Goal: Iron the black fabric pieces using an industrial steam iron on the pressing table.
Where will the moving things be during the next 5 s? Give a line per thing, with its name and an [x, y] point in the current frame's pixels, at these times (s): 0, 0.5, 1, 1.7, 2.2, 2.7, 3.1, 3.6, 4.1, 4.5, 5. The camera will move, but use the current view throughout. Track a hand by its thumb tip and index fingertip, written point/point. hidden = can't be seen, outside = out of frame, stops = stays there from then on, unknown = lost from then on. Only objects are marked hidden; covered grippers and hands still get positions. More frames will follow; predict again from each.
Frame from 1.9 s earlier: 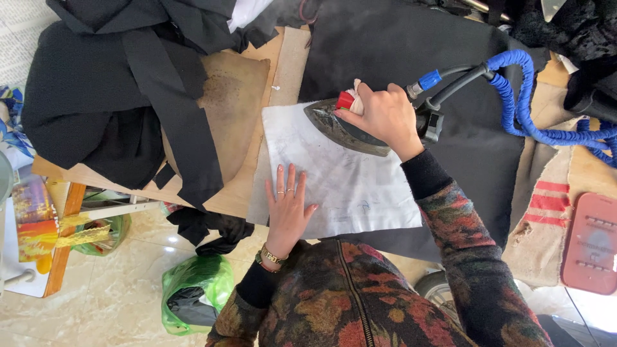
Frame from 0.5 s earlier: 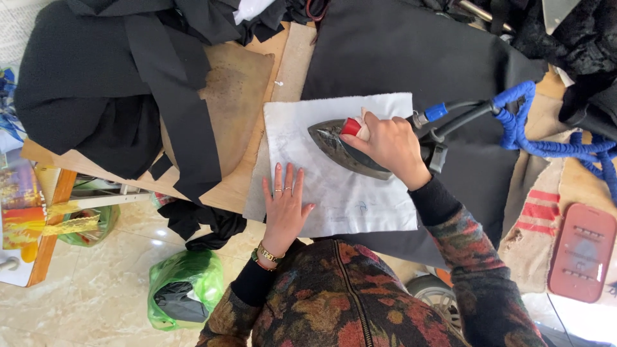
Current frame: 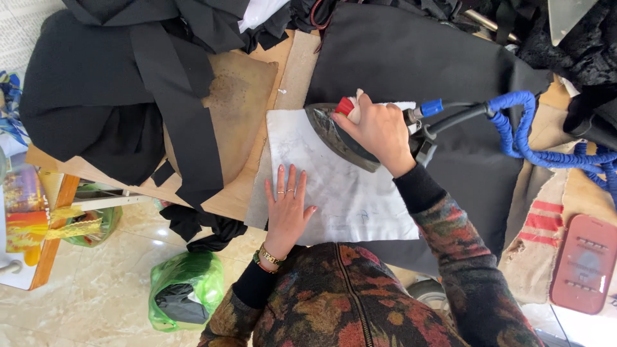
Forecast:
steam iron with blue hose: [357, 135] [357, 129] [356, 128] [357, 121] [357, 118] [357, 116] [359, 144] [344, 146] [339, 135] stops
left hand: [314, 207]/[304, 173] [313, 207]/[303, 173] [313, 207]/[303, 173] [314, 207]/[303, 174] [314, 209]/[302, 176] [314, 209]/[302, 176] [313, 208]/[300, 175] [310, 210]/[304, 179] [305, 214]/[307, 183] stops
right hand: [336, 119]/[362, 111] [338, 113]/[362, 101] [339, 112]/[362, 101] [338, 100]/[363, 93] [336, 96]/[362, 86] [333, 96]/[359, 86] [336, 134]/[364, 125] [322, 135]/[347, 126] [312, 123]/[337, 109] stops

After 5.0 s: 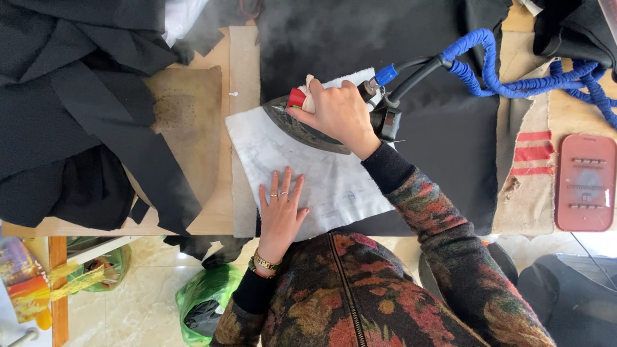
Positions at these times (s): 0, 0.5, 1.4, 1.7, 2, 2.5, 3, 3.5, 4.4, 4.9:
steam iron with blue hose: [320, 120] [319, 118] [348, 163] [354, 169] [349, 164] [318, 132] [315, 123] stops
left hand: [307, 209]/[303, 177] [307, 209]/[302, 176] [307, 205]/[293, 172] [308, 203]/[291, 171] [310, 204]/[293, 173] stops
right hand: [291, 115]/[313, 95] [291, 110]/[313, 93] [317, 165]/[345, 150] [324, 173]/[350, 157] [320, 169]/[345, 153] [286, 128]/[312, 116] [283, 118]/[306, 100] [284, 115]/[306, 94] stops

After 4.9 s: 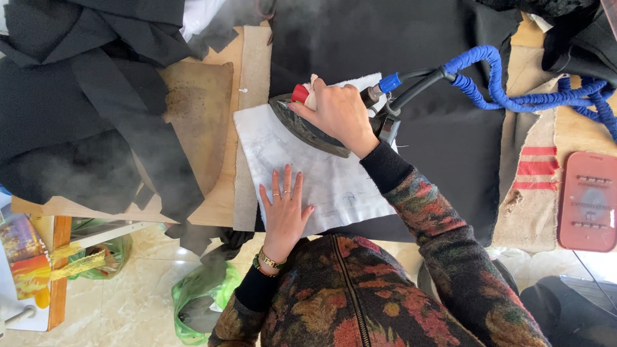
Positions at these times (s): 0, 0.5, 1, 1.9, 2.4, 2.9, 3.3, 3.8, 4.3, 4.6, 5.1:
steam iron with blue hose: [323, 120] [325, 117] [327, 108] [354, 167] [364, 170] [369, 130] [359, 111] [361, 103] [362, 103] [362, 103] [358, 112]
left hand: [312, 207]/[300, 174] [312, 208]/[300, 176] [315, 209]/[301, 176] [313, 207]/[296, 175] [317, 211]/[301, 180] [319, 214]/[307, 183] [323, 216]/[312, 180] stops
right hand: [294, 111]/[317, 95] [296, 102]/[321, 90] [298, 88]/[323, 64] [325, 171]/[352, 154] [339, 176]/[365, 155] [353, 112]/[381, 110] [342, 84]/[370, 74] [342, 77]/[370, 57] [342, 76]/[371, 59] [343, 75]/[371, 62] [338, 96]/[364, 84]

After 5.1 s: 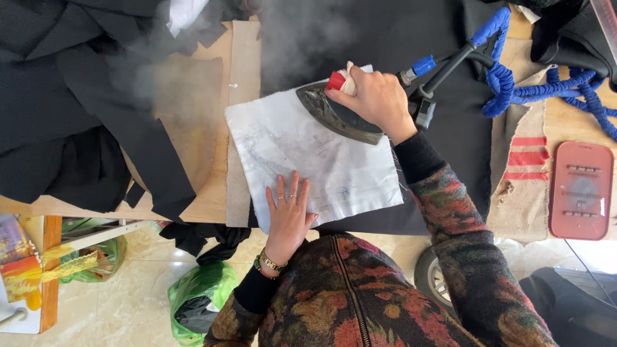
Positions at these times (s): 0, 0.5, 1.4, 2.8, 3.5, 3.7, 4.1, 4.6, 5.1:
steam iron with blue hose: [351, 108] [350, 110] [344, 114] [356, 164] [436, 163] [436, 155] [433, 158] [432, 158] [425, 151]
white press cloth: [311, 151] [311, 151] [311, 151] [311, 151] [311, 151] [311, 151] [306, 132] [140, 56] [188, 85]
left hand: [317, 214]/[307, 179] [315, 215]/[305, 180] [314, 215]/[306, 180] [314, 222]/[310, 190] [323, 224]/[316, 212] [318, 217]/[313, 215] [287, 190]/[287, 188] [31, 94]/[34, 109] [319, 192]/[315, 165]
right hand: [330, 92]/[356, 79] [328, 97]/[351, 81] [326, 109]/[343, 86] [339, 163]/[360, 148] [421, 158]/[445, 148] [423, 149]/[448, 143] [423, 155]/[443, 143] [424, 154]/[447, 151] [415, 146]/[441, 139]

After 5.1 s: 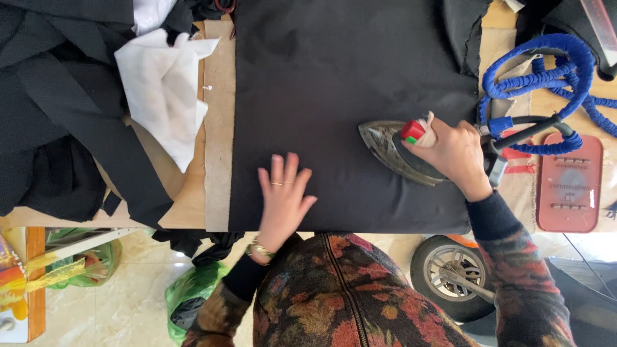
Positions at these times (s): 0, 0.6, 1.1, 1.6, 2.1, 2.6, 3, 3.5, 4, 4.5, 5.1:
steam iron with blue hose: [416, 151] [399, 119] [400, 117] [400, 118] [400, 117] [399, 117] [398, 117] [401, 109] [401, 108] [403, 101] [395, 133]
right hand: [407, 146]/[433, 138] [384, 104]/[410, 95] [382, 104]/[413, 97] [385, 102]/[413, 98] [386, 103]/[412, 96] [385, 103]/[412, 95] [384, 103]/[412, 95] [387, 82]/[420, 88] [387, 77]/[421, 87] [390, 68]/[420, 80] [380, 132]/[401, 115]

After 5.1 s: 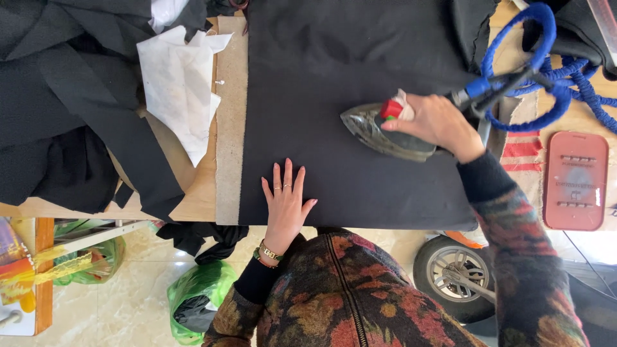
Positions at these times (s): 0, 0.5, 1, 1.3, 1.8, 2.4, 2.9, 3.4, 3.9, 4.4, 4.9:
steam iron with blue hose: [398, 130] [410, 177] [413, 176] [414, 176] [412, 177] [398, 173] [324, 119] [304, 93] [304, 91] [305, 80] [304, 79]
left hand: [314, 200]/[302, 167] [314, 200]/[305, 167] [305, 195]/[292, 162] [302, 192]/[285, 160] [311, 191]/[294, 160] [310, 192]/[296, 161] [307, 195]/[291, 163] stops
right hand: [383, 129]/[404, 113] [394, 184]/[414, 167] [396, 185]/[418, 165] [398, 184]/[422, 170] [396, 183]/[419, 168] [380, 176]/[407, 162] [297, 112]/[323, 87] [275, 72]/[302, 50] [277, 70]/[306, 48] [277, 53]/[309, 45] [276, 50]/[307, 40]

